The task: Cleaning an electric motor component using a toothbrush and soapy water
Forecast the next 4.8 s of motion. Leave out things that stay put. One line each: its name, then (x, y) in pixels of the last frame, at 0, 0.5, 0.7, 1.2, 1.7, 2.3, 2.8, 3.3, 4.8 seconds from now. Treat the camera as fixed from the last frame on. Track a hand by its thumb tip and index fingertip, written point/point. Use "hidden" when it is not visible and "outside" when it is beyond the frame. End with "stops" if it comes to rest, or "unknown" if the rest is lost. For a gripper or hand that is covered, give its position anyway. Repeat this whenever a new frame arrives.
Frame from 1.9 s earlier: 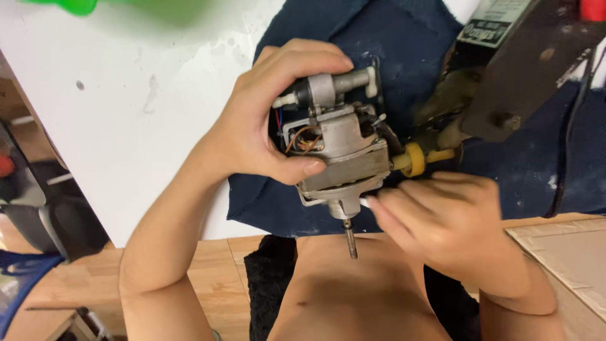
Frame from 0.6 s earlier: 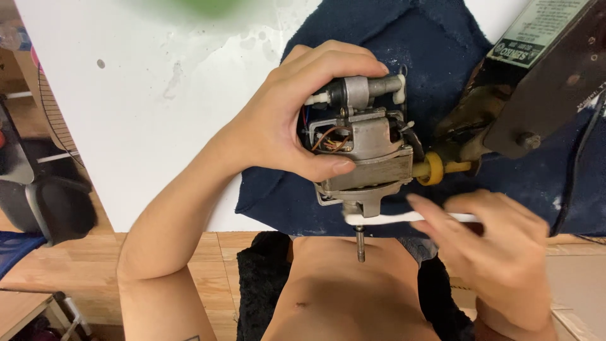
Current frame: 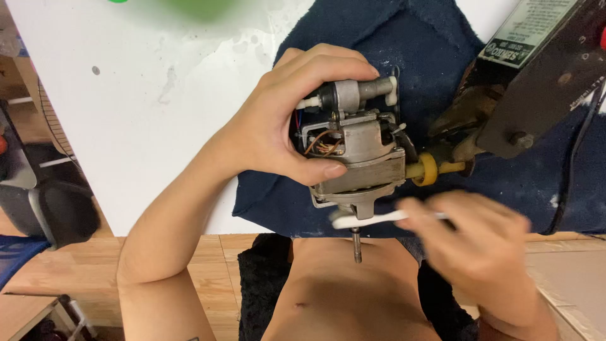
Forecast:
white toothbrush: (393, 217) (402, 219) (408, 217) (406, 221) (379, 227) (365, 223) (395, 238) (359, 234) hidden
metal electric fan motor: (358, 157) (357, 157) (357, 158) (355, 156) (352, 161) (349, 163) (343, 171) (342, 169) (342, 162)
left hand: (347, 168)/(371, 77) (347, 166)/(371, 77) (349, 168)/(371, 78) (348, 167)/(369, 78) (349, 167)/(370, 81) (349, 163)/(367, 85) (345, 163)/(362, 92) (345, 161)/(361, 94) (346, 153)/(364, 78)
right hand: (414, 208)/(409, 206) (410, 214)/(412, 209) (420, 211)/(420, 210) (411, 218)/(413, 212) (416, 239)/(402, 210) (402, 239)/(397, 216) (425, 237)/(416, 230) (390, 254)/(385, 233) unknown

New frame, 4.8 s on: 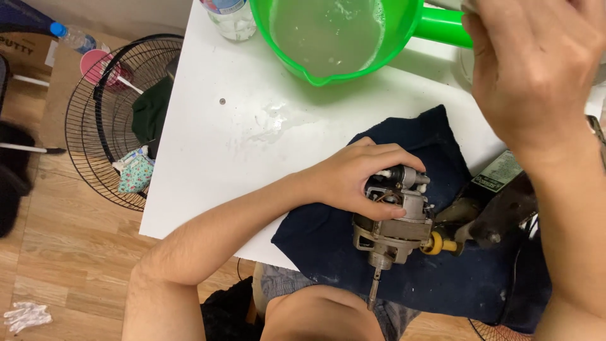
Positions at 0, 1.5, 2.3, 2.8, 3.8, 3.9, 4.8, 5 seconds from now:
white toothbrush: hidden (458, 284) (382, 262) (408, 274) (410, 278) (427, 283) (426, 280) (411, 274)
right hand: (481, 5)/(479, 6) (489, 279)/(478, 274) (419, 299)/(395, 270) (442, 314)/(417, 280) (448, 310)/(420, 287) (464, 337)/(438, 290) (462, 334)/(436, 287) (445, 304)/(429, 289)

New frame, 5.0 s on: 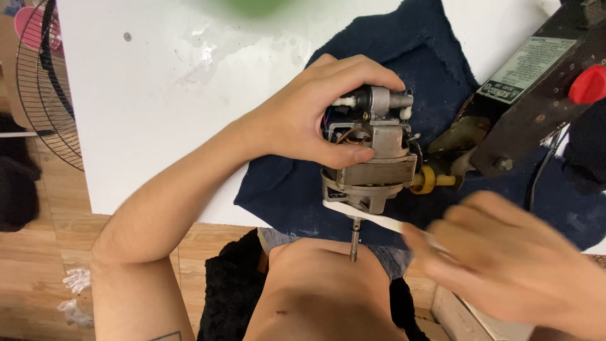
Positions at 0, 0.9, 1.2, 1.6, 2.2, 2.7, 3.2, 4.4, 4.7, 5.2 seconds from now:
white toothbrush: (390, 224) (398, 224) (429, 232) (430, 233) (409, 227) (436, 230) (420, 227) (427, 206) (419, 205) (387, 213)
right hand: (431, 254)/(411, 238) (440, 246)/(418, 227) (479, 234)/(445, 229) (431, 229)/(442, 236) (436, 241)/(428, 225) (463, 228)/(456, 229) (434, 224)/(430, 223) (442, 209)/(439, 206) (429, 208)/(426, 202) (399, 217)/(381, 209)

